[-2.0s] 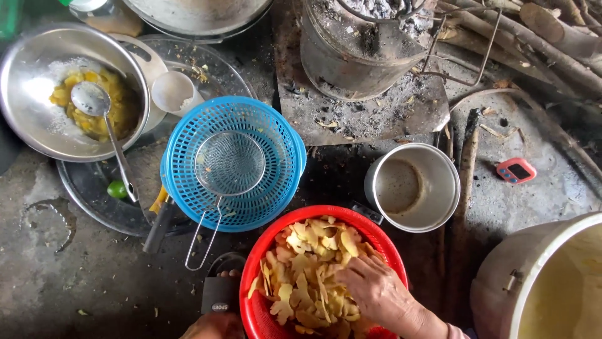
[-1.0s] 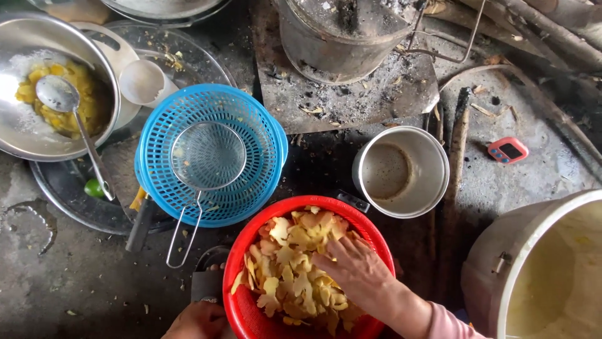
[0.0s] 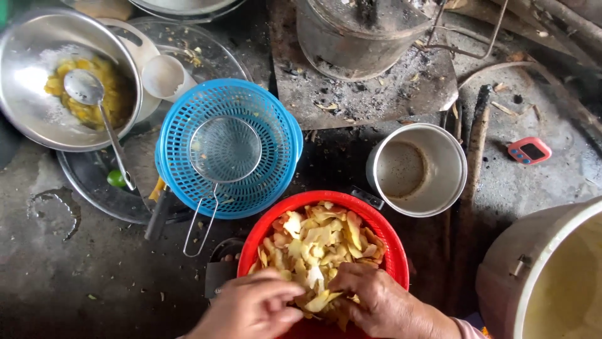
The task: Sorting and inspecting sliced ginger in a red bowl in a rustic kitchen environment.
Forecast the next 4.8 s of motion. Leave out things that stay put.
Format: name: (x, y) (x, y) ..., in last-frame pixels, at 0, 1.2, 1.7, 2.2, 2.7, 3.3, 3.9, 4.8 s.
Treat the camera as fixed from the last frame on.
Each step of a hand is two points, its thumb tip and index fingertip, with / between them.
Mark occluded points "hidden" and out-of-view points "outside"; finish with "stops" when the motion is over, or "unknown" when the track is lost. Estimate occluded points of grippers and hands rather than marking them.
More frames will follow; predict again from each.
yellow ginger slice: (321, 300) (307, 292) (304, 282) (307, 285) (299, 303) (300, 301) (307, 306) (301, 328)
left hand: (291, 319)/(295, 298) (291, 295)/(296, 286) (287, 288)/(292, 267) (297, 287)/(297, 267) (286, 299)/(296, 281) (289, 298)/(293, 283) (284, 321)/(290, 314) (263, 314)/(266, 314)
right hand: (346, 305)/(334, 294) (315, 306)/(308, 305) (310, 310)/(298, 299) (311, 285)/(303, 292) (314, 294)/(305, 290) (311, 291)/(305, 295) (310, 313)/(303, 309) (319, 336)/(316, 325)

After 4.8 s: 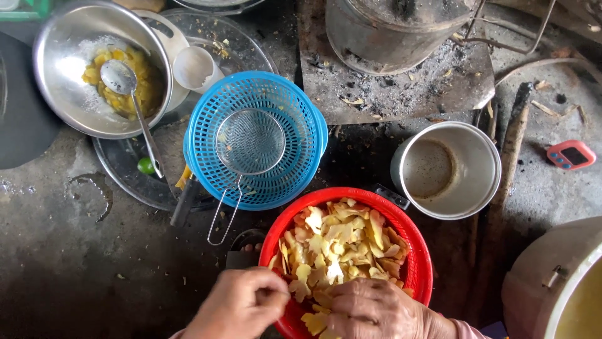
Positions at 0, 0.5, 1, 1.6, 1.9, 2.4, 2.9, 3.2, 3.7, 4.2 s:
small ginger slice: hidden (352, 258) (339, 278) (330, 296) hidden hidden hidden hidden hidden hidden
narrow ginger slice: hidden hidden hidden hidden hidden (336, 296) (334, 301) (322, 290) hidden hidden
right hand: (335, 331)/(332, 320) (362, 269)/(351, 257) (351, 288)/(346, 276) (342, 292)/(336, 286) (375, 265)/(364, 257) (349, 290)/(342, 285) (354, 280)/(348, 279) (339, 296)/(333, 289) (395, 286)/(393, 271) (396, 290)/(401, 280)

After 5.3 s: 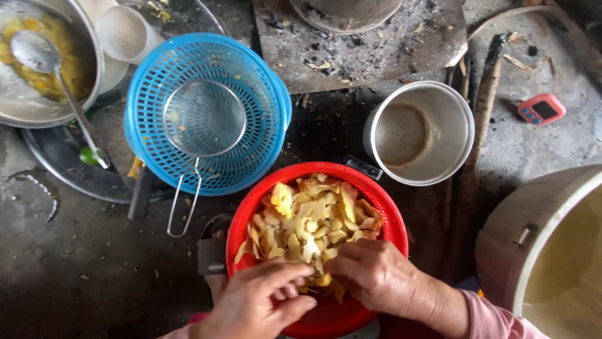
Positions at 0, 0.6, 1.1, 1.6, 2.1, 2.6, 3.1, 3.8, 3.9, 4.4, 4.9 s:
small ginger slice: (323, 280) (308, 291) hidden hidden hidden hidden hidden hidden hidden hidden hidden
left hand: (306, 303)/(308, 274) (295, 294)/(297, 291) (273, 279)/(269, 279) (296, 288)/(296, 279) (264, 273)/(271, 250) (266, 275)/(273, 255) (266, 272)/(274, 255) (235, 257)/(210, 214) (236, 256)/(213, 215) (248, 261)/(239, 215) (251, 269)/(241, 222)
right hand: (344, 278)/(329, 267) (318, 299)/(312, 288) (331, 264)/(332, 259) (348, 267)/(322, 252) (331, 268)/(323, 253) (337, 258)/(325, 248) (309, 272)/(303, 266) (309, 286)/(300, 275) (324, 280)/(320, 273) (384, 246)/(386, 236) (388, 236)/(396, 208)

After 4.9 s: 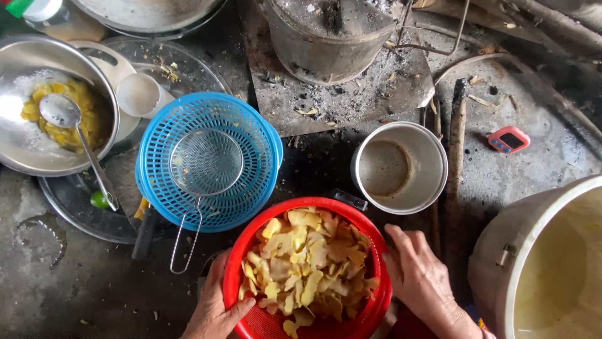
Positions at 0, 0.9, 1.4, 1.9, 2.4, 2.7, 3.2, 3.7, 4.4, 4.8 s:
pale ginger slice: hidden (313, 284) (314, 296) (308, 291) hidden hidden hidden hidden hidden hidden
left hand: (254, 300)/(244, 254) (302, 294)/(303, 287) (298, 294)/(299, 297) (288, 278)/(291, 288) (123, 330)/(128, 280) (163, 322)/(152, 322) unknown
right hand: (383, 259)/(388, 231) (320, 285)/(320, 281) (317, 295)/(317, 289) (321, 284)/(314, 280) (333, 275)/(316, 263) (349, 249)/(340, 238) (348, 253)/(338, 238) (385, 249)/(379, 232) (385, 282)/(384, 265) (393, 286)/(394, 268)

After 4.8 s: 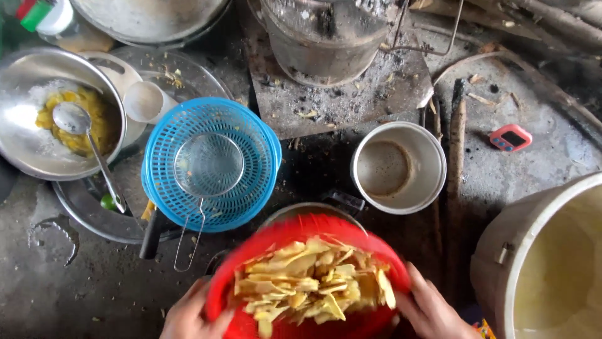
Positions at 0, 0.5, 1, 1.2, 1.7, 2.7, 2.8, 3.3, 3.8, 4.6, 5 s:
left hand: (233, 313)/(229, 289) (235, 316)/(235, 287) (242, 299)/(240, 268) (240, 300)/(241, 266) (238, 300)/(241, 271) (252, 295)/(253, 281) (274, 294)/(279, 284) (265, 320)/(262, 318) (281, 296)/(292, 290) (312, 293)/(313, 299) (309, 311)/(317, 302)
right hand: (391, 293)/(392, 275) (391, 293)/(386, 278) (387, 267)/(381, 257) (397, 256)/(387, 237) (304, 313)/(282, 304) (359, 293)/(322, 270) (363, 290)/(333, 267) (360, 287)/(343, 268) (347, 334)/(328, 320) (327, 277)/(316, 268) (317, 286)/(313, 281)

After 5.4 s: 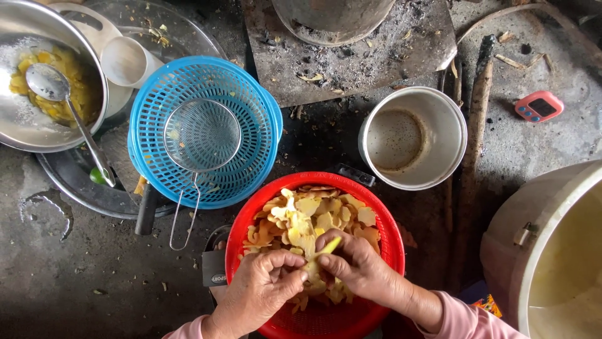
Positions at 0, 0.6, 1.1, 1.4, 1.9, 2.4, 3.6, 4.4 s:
left hand: (304, 279)/(306, 273) (289, 279)/(295, 269) (291, 281)/(290, 278) (279, 277)/(281, 273) (298, 281)/(300, 275) (294, 279)/(296, 272) (182, 287)/(180, 280) (227, 274)/(220, 277)
right hand: (320, 262)/(319, 256) (325, 263)/(322, 257) (316, 272)/(314, 265) (319, 264)/(314, 256) (322, 261)/(315, 253) (319, 261)/(311, 253) (334, 272)/(326, 268) (304, 279)/(284, 250)

